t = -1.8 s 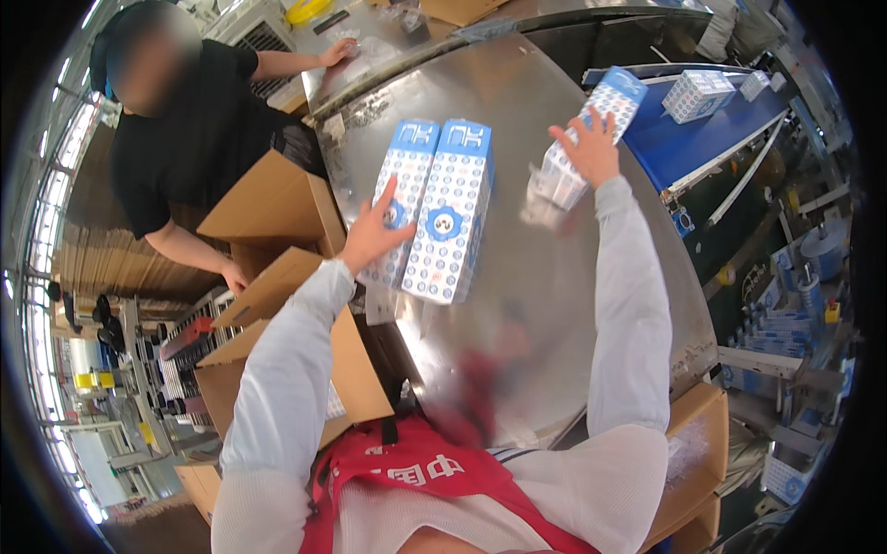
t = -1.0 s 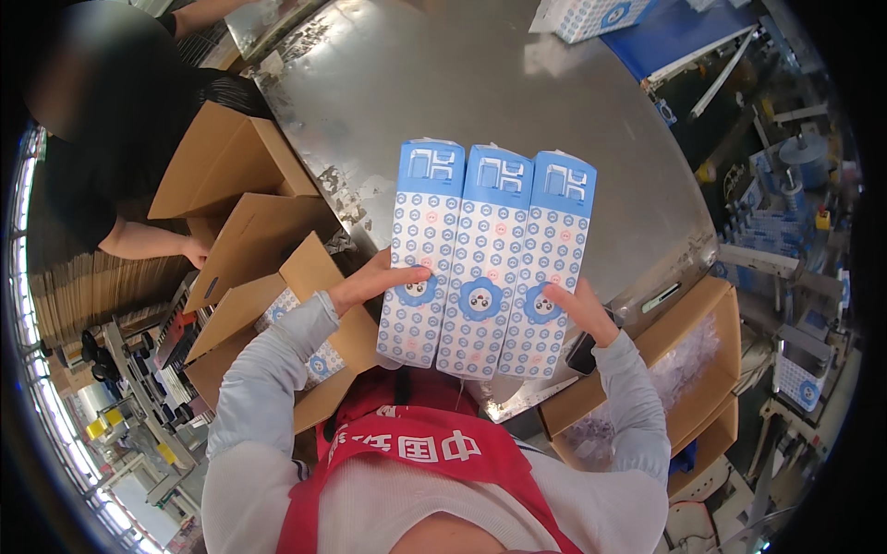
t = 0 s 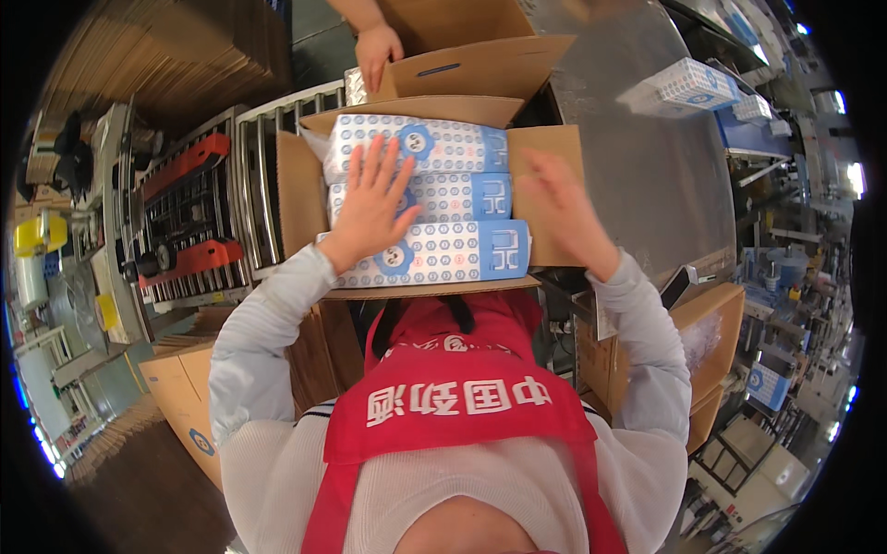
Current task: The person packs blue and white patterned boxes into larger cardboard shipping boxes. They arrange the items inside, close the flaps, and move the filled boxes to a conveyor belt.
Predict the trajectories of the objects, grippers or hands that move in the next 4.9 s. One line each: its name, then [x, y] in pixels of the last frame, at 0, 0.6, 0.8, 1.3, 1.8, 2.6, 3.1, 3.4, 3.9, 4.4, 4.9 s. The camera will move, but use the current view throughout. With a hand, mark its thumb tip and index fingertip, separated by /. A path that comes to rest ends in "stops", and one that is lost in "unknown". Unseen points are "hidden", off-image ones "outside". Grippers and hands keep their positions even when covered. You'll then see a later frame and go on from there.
blue and white patterned box: [416, 147] [398, 189] [434, 184] [434, 184] [434, 184] hidden hidden hidden hidden hidden hidden
blue and white patterned box: [423, 198] [417, 214] [421, 212] [419, 211] [450, 204] hidden hidden hidden hidden hidden hidden
blue and white patterned box: [432, 252] [423, 263] [429, 259] [429, 258] [453, 253] hidden hidden hidden hidden hidden hidden
cardboard shipping box: [427, 201] [427, 201] [427, 201] [427, 201] [447, 196] [412, 189] [201, 180] [172, 193] [162, 214] [162, 214] hidden
cardboard shipping box: [187, 409] [187, 409] [187, 409] [187, 409] [187, 409] [187, 409] [187, 409] [187, 409] [198, 457] outside [632, 341]
left hand: [417, 207]/[412, 159] [365, 219]/[352, 182] [384, 249]/[378, 208] [381, 267]/[369, 237] [392, 314]/[382, 236] [353, 180]/[306, 170] [209, 175]/[186, 169] [178, 186]/[159, 186] [271, 351]/[223, 344] [171, 510]/[167, 533] [100, 230]/[138, 223]
right hand: [522, 188]/[529, 155] [489, 197]/[490, 173] [466, 207]/[462, 175] [451, 197]/[452, 158] [562, 165]/[568, 133] [513, 162]/[494, 161] [267, 137]/[282, 128] [217, 147]/[234, 133] [502, 242]/[503, 241] [475, 206]/[470, 194] [617, 227]/[637, 219]

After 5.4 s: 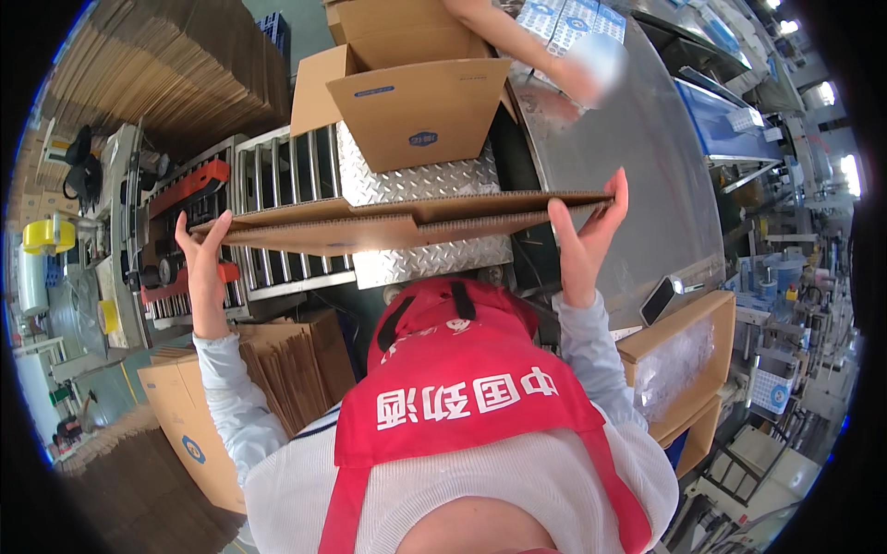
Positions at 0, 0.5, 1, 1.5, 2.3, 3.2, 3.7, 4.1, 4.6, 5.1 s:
cardboard shipping box: [402, 222] [480, 213] [485, 231] [339, 219] [446, 231] [442, 193] stops
left hand: [223, 218]/[187, 213] [384, 275]/[359, 253] [425, 241]/[424, 179] [211, 222]/[240, 214] [365, 240]/[351, 212] [663, 273]/[664, 260] [703, 328]/[713, 322] [705, 318]/[702, 309] [757, 329]/[760, 320] [659, 350]/[653, 346]
right hand: [554, 205]/[621, 175] [541, 143]/[580, 115] [551, 203]/[536, 184] [446, 217]/[439, 204] [510, 232]/[553, 198] [627, 168]/[623, 168] [634, 171]/[626, 169] [632, 171]/[626, 169] [631, 171]/[623, 170] [715, 169]/[709, 166]

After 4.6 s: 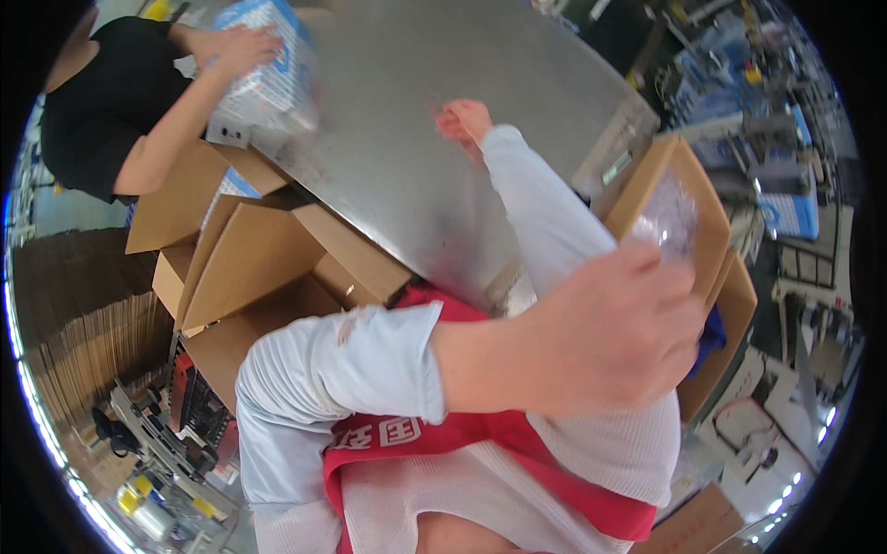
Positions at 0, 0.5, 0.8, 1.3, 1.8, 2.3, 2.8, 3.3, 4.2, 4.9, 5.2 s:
cardboard shipping box: [284, 298] [284, 298] [284, 298] [285, 304] [302, 296] [300, 298] [287, 325] [295, 315] [281, 319] stops
blue and white patterned box: hidden outside outside outside outside outside outside outside outside [336, 102] [362, 95]
left hand: [651, 357]/[645, 351] [555, 346]/[551, 338] [542, 338]/[517, 327] [342, 390]/[322, 360] [362, 354]/[357, 350] [362, 343]/[357, 340] [342, 338]/[321, 309] [382, 313]/[368, 282] [355, 300]/[347, 290] [388, 190]/[366, 139] [376, 166]/[346, 144]
right hand: [447, 104]/[442, 108] [550, 11]/[540, 13] [480, 68]/[479, 68] [409, 161]/[408, 149] [356, 229]/[335, 200] [352, 229]/[335, 202] [339, 246]/[326, 218] [345, 250]/[333, 217] [397, 36]/[393, 27] [383, 74]/[380, 49] [445, 90]/[456, 67]

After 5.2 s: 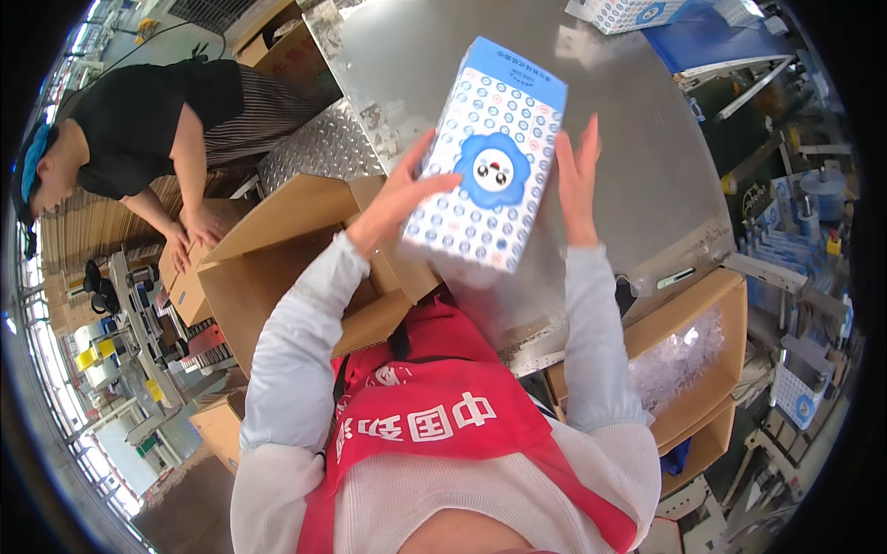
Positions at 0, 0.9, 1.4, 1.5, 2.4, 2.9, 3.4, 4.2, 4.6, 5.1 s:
blue and white patterned box: [488, 155] [531, 207] [531, 208] [531, 208] [537, 196] [508, 189] [512, 199] [666, 212] stops
blue and white patterned box: [626, 12] hidden hidden hidden hidden hidden hidden [479, 98] [439, 140] [343, 218]
blue and white patterned box: hidden hidden hidden hidden hidden hidden hidden outside [634, 13] [568, 89]
left hand: [461, 182]/[440, 138] [446, 205]/[449, 160] [446, 214]/[444, 159] [449, 216]/[442, 158] [490, 257]/[462, 179] [495, 280]/[517, 256] [499, 298]/[520, 278] [464, 150]/[432, 74] [420, 202]/[373, 132] [304, 309]/[248, 241]
right hand: [563, 136]/[584, 116] [547, 245]/[576, 203] [556, 242]/[574, 201] [558, 241]/[573, 202] [561, 228]/[552, 204] [534, 211]/[556, 191] [549, 214]/[558, 199] [610, 73]/[624, 39] [633, 14]/outside [565, 90]/[596, 35]

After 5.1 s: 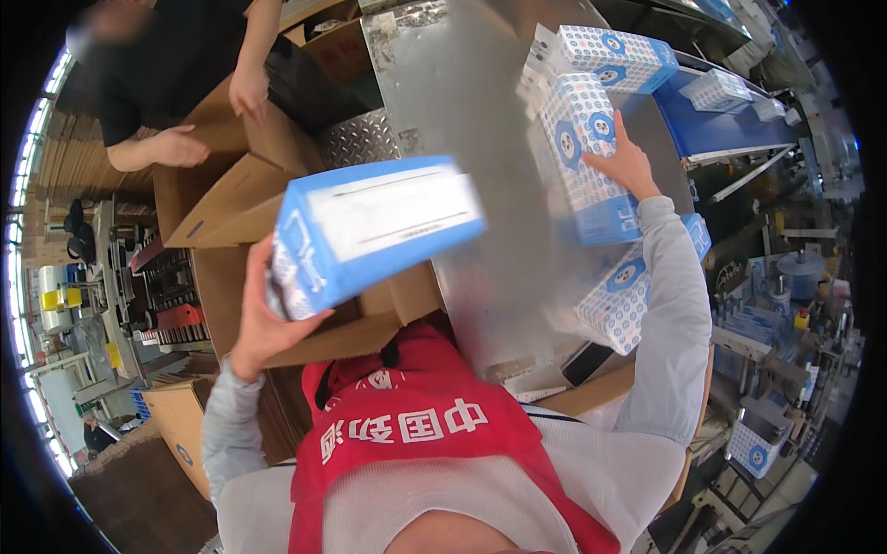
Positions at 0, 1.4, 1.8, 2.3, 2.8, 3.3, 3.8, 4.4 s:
blue and white patterned box: [371, 233] [336, 300] [336, 286] stops
blue and white patterned box: [588, 155] [348, 316] stops
blue and white patterned box: [615, 58] [575, 51] [529, 129] [478, 158] [301, 263] [316, 245] [320, 253] [310, 255]
left hand: [326, 314]/[280, 234] [341, 307]/[343, 291] [468, 200]/[470, 135] [400, 230]/[372, 137] [305, 279]/[311, 248] [346, 296]/[342, 235] [335, 324]/[329, 264] [318, 305]/[315, 273]
right hand: [587, 156]/[622, 112] [543, 55]/[551, 11] [490, 180]/[486, 127] [565, 412]/[591, 423] [591, 415]/[598, 418] [516, 364]/[535, 334] [340, 258]/[348, 257] [668, 380]/[685, 396]

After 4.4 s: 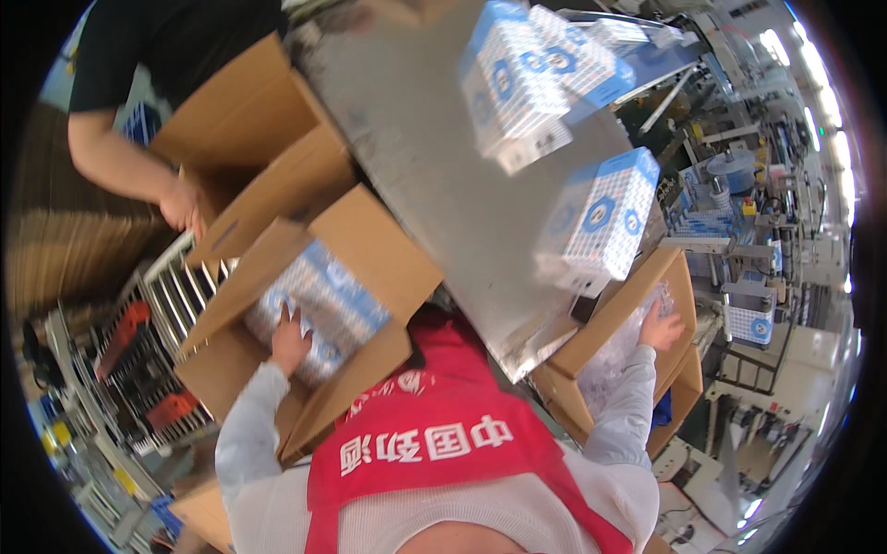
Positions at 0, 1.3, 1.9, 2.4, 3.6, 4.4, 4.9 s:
cardboard shipping box: [312, 319] [312, 319] [312, 319] [312, 319] [312, 319] [284, 347] [283, 332]
blue and white patterned box: [516, 76] [455, 33] [464, 191] [447, 197] [268, 314] [252, 320] [252, 320]
blue and white patterned box: [582, 58] [527, 61] [515, 198] [502, 203] [300, 346] [280, 357] [280, 357]
blue and white patterned box: [619, 33] [582, 83] [580, 181] [563, 197] [322, 400] [304, 398] [304, 398]
left hand: [316, 337]/[302, 305] [471, 55]/[472, 17] [488, 226]/[465, 169] [463, 192]/[451, 193] [268, 368]/[256, 340] [230, 409]/[186, 405] [306, 431]/[285, 380]
right hand: [662, 295]/[680, 304] [532, 59]/[531, 45] [571, 233]/[575, 207] [552, 208]/[541, 208] [405, 303]/[401, 293] [366, 326]/[362, 277] [300, 337]/[287, 304]

